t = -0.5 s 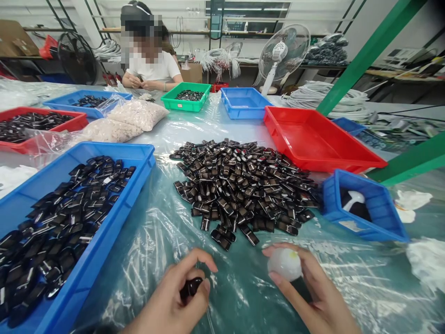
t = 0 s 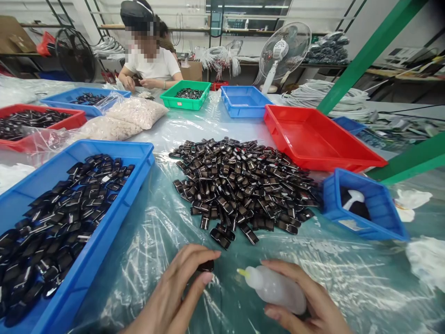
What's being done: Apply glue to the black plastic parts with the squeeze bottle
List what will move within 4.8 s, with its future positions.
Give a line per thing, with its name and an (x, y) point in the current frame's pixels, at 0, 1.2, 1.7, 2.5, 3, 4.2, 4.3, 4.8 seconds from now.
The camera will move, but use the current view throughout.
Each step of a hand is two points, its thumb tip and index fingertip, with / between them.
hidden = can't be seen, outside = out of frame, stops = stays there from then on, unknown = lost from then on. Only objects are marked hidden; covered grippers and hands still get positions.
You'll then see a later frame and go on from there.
black plastic part: (205, 266) (213, 288) (210, 288) (210, 289) (209, 287) (216, 280) stops
left hand: (208, 268)/(221, 253) (223, 297)/(233, 284) (222, 299)/(225, 281) (223, 303)/(224, 283) (221, 295)/(224, 271) (212, 284)/(226, 268) stops
right hand: (262, 296)/(261, 267) (258, 303)/(256, 270) (261, 304)/(257, 275) (259, 307)/(258, 277) (258, 308)/(257, 275) (266, 297)/(259, 269) (266, 296)/(258, 268) (264, 294)/(257, 265)

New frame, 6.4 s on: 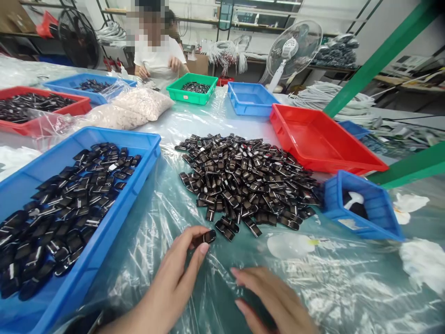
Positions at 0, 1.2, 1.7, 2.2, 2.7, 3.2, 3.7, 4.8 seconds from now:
translucent glue squeeze bottle: (289, 245) (289, 245) (289, 245) (289, 245) (289, 246) (290, 249) (291, 253) (280, 283)
black plastic part: (204, 238) (233, 285) hidden hidden hidden hidden hidden hidden
black plastic part: (210, 214) (210, 214) (210, 214) (210, 215) (214, 228) (220, 247) (213, 258) (218, 249)
black plastic part: (225, 230) (225, 230) (225, 230) (225, 230) (231, 251) (234, 254) stops
left hand: (206, 242)/(210, 234) (224, 295)/(242, 275) (211, 230)/(210, 204) (206, 211)/(206, 212) (217, 242)/(222, 227) (219, 248)/(229, 244) (220, 256)/(216, 272) (217, 250)/(230, 243)

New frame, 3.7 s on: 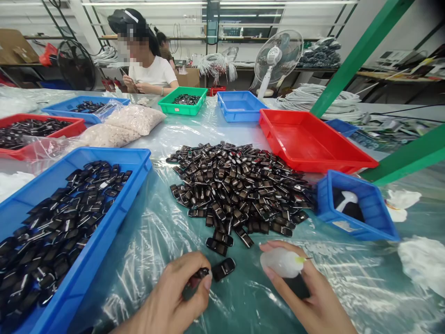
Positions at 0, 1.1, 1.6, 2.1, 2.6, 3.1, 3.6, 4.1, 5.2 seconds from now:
translucent glue squeeze bottle: (282, 263) (269, 298) (267, 297) (267, 295) (267, 296) (267, 296) (267, 292) (268, 287) (269, 283)
black plastic part: (200, 275) (202, 266) (208, 273) (212, 283) (212, 283) (213, 281) (213, 277) (217, 271) (214, 276)
left hand: (207, 272)/(204, 290) (201, 267)/(216, 258) (205, 275)/(220, 263) (212, 288)/(224, 271) (213, 292)/(224, 273) (215, 294)/(226, 272) (210, 286)/(223, 262) (204, 273)/(224, 258) (212, 281)/(222, 263)
right hand: (268, 266)/(266, 246) (259, 308)/(257, 277) (257, 306)/(254, 274) (256, 310)/(251, 272) (256, 313)/(250, 276) (255, 309)/(252, 273) (257, 307)/(253, 271) (257, 296)/(253, 266) (265, 295)/(255, 265)

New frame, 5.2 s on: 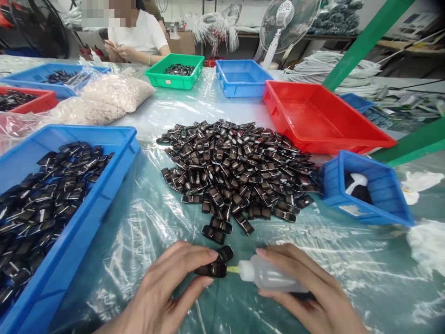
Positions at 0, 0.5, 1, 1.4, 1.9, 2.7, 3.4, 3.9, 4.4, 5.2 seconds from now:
translucent glue squeeze bottle: (273, 275) (273, 275) (283, 266) (287, 245) (287, 246) (287, 246) (287, 246) (287, 246) (287, 246) (283, 249)
black plastic part: (211, 269) (211, 269) (184, 234) (188, 232) (187, 236) (212, 267) (225, 298) hidden hidden hidden
black plastic part: (213, 234) (213, 234) (213, 234) (213, 234) (213, 234) (213, 234) (213, 234) (213, 234) (214, 234) (200, 265)
left hand: (208, 274)/(220, 255) (209, 275)/(221, 260) (184, 243)/(192, 217) (187, 238)/(196, 219) (187, 241)/(195, 221) (213, 272)/(224, 258) (220, 301)/(249, 288) (147, 268)/(179, 228) (214, 263)/(224, 237) (205, 267)/(205, 270)
right hand: (266, 284)/(256, 255) (262, 280)/(255, 254) (270, 267)/(271, 247) (296, 272)/(315, 258) (213, 279)/(196, 274) (234, 276)/(234, 280) (238, 296)/(247, 289) (237, 308)/(245, 307) (375, 300)/outside (267, 252)/(263, 232)

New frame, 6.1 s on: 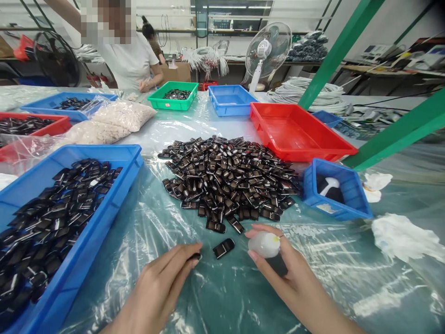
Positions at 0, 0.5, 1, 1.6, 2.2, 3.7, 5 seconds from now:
translucent glue squeeze bottle: (264, 245) (265, 245) (264, 245) (257, 264) (253, 280) (248, 273) (245, 274)
black plastic part: (195, 256) (190, 246) (183, 258) (189, 257) (191, 258) (195, 277) (193, 274)
left hand: (193, 266)/(207, 249) (187, 241)/(197, 239) (198, 252)/(197, 266) (199, 257)/(201, 252) (195, 261)/(207, 248) (205, 282)/(213, 267) (200, 280)/(208, 264)
right hand: (252, 248)/(251, 233) (254, 250)/(255, 232) (252, 250)/(251, 230) (251, 275)/(246, 244) (245, 292)/(240, 260) (245, 286)/(234, 259) (243, 291)/(236, 260)

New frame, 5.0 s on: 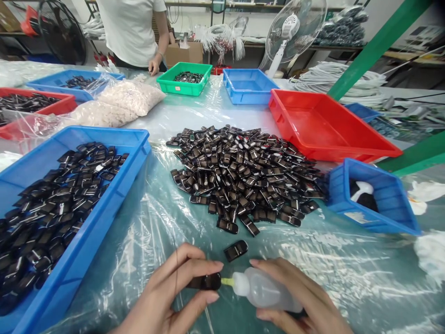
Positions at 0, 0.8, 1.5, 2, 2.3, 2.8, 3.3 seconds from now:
translucent glue squeeze bottle: (266, 289) (266, 281) (269, 276) (270, 274) (269, 275) (290, 243) (287, 245)
black plastic part: (205, 280) (210, 270) (210, 269) (211, 268) (210, 268) (189, 229) (190, 232)
left hand: (211, 286)/(222, 271) (209, 276)/(224, 260) (206, 269)/(218, 252) (208, 271)/(217, 259) (208, 272)/(217, 258) (183, 228)/(192, 224) (183, 229)/(194, 227)
right hand: (258, 302)/(253, 268) (261, 292)/(254, 259) (269, 284)/(256, 257) (269, 286)/(255, 255) (265, 287)/(255, 255) (280, 248)/(282, 232) unknown

